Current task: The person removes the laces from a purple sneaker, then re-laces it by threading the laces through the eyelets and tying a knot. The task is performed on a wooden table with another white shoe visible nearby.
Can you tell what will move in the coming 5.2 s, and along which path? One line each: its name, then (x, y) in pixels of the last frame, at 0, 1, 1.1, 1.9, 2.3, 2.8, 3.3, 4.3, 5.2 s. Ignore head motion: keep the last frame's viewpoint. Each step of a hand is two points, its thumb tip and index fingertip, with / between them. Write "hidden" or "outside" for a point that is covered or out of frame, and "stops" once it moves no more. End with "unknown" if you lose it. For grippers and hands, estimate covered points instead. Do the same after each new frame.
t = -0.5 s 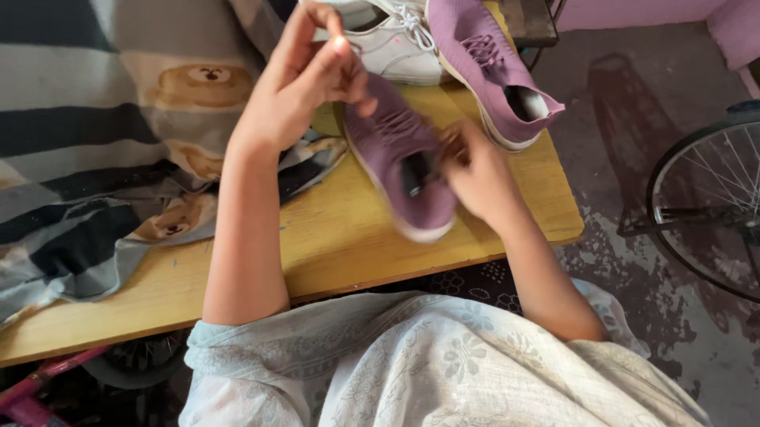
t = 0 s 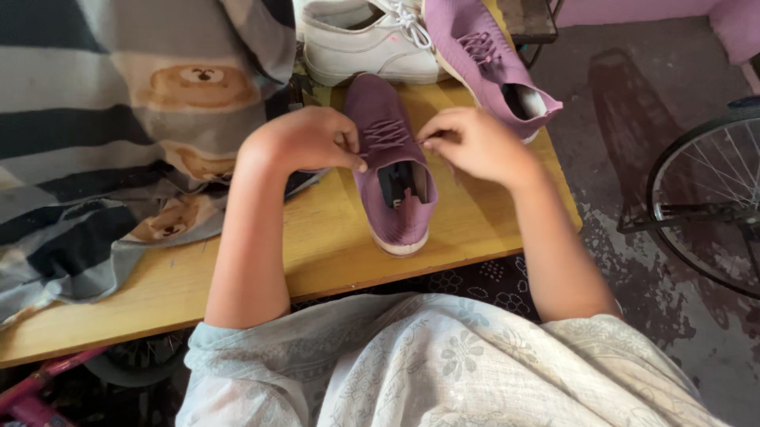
purple knit sneaker: (389, 164) (415, 162) (420, 164) (415, 169) (413, 169) (408, 168) (409, 160) stops
purple shoelace: (386, 135) (420, 133) (422, 136) (430, 131) (428, 131) (412, 138) (411, 128) (408, 136) (413, 135)
left hand: (364, 170)/(354, 154) (381, 133)/(403, 130) (386, 129)/(412, 117) (432, 161)/(434, 153) (434, 131)/(431, 135) (415, 114)/(412, 125) (404, 120)/(388, 119) (386, 153)/(388, 140) (413, 115)/(411, 132)
right hand: (430, 145)/(421, 137) (468, 108)/(459, 105) (463, 126)/(454, 126) (429, 104)/(423, 100) (430, 112)/(424, 118) (433, 152)/(422, 145) (421, 137)/(414, 121) (437, 140)/(425, 134) (430, 132)/(426, 123)

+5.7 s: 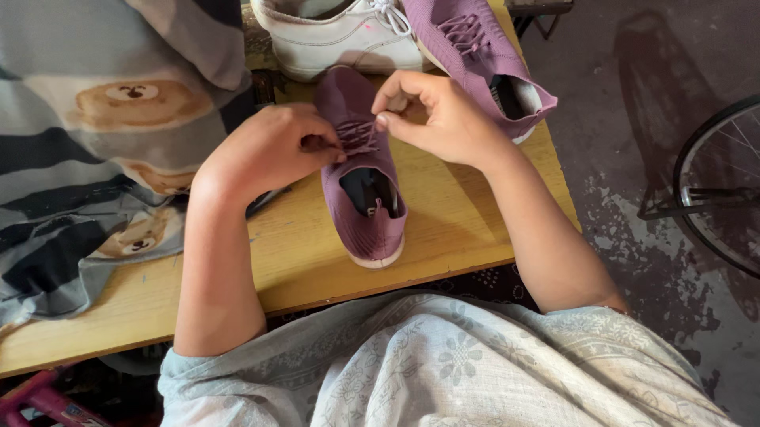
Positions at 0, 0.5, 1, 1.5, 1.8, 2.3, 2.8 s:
purple knit sneaker: (361, 166) (360, 164) (352, 164) (348, 166) stops
purple shoelace: (359, 138) (358, 134) (352, 130) (347, 128) (340, 131) (332, 127) (332, 127)
left hand: (338, 159)/(334, 144) (341, 163)/(337, 147) (339, 110)/(340, 127) (342, 122)/(343, 132) (330, 118)/(335, 128) (309, 108)/(306, 117) (311, 151)/(302, 139)
right hand: (379, 124)/(379, 117) (382, 111)/(376, 105) (358, 119)/(356, 109) (351, 110)/(343, 99) (350, 136)/(341, 128) (348, 132)/(348, 128) (348, 129)/(351, 126)

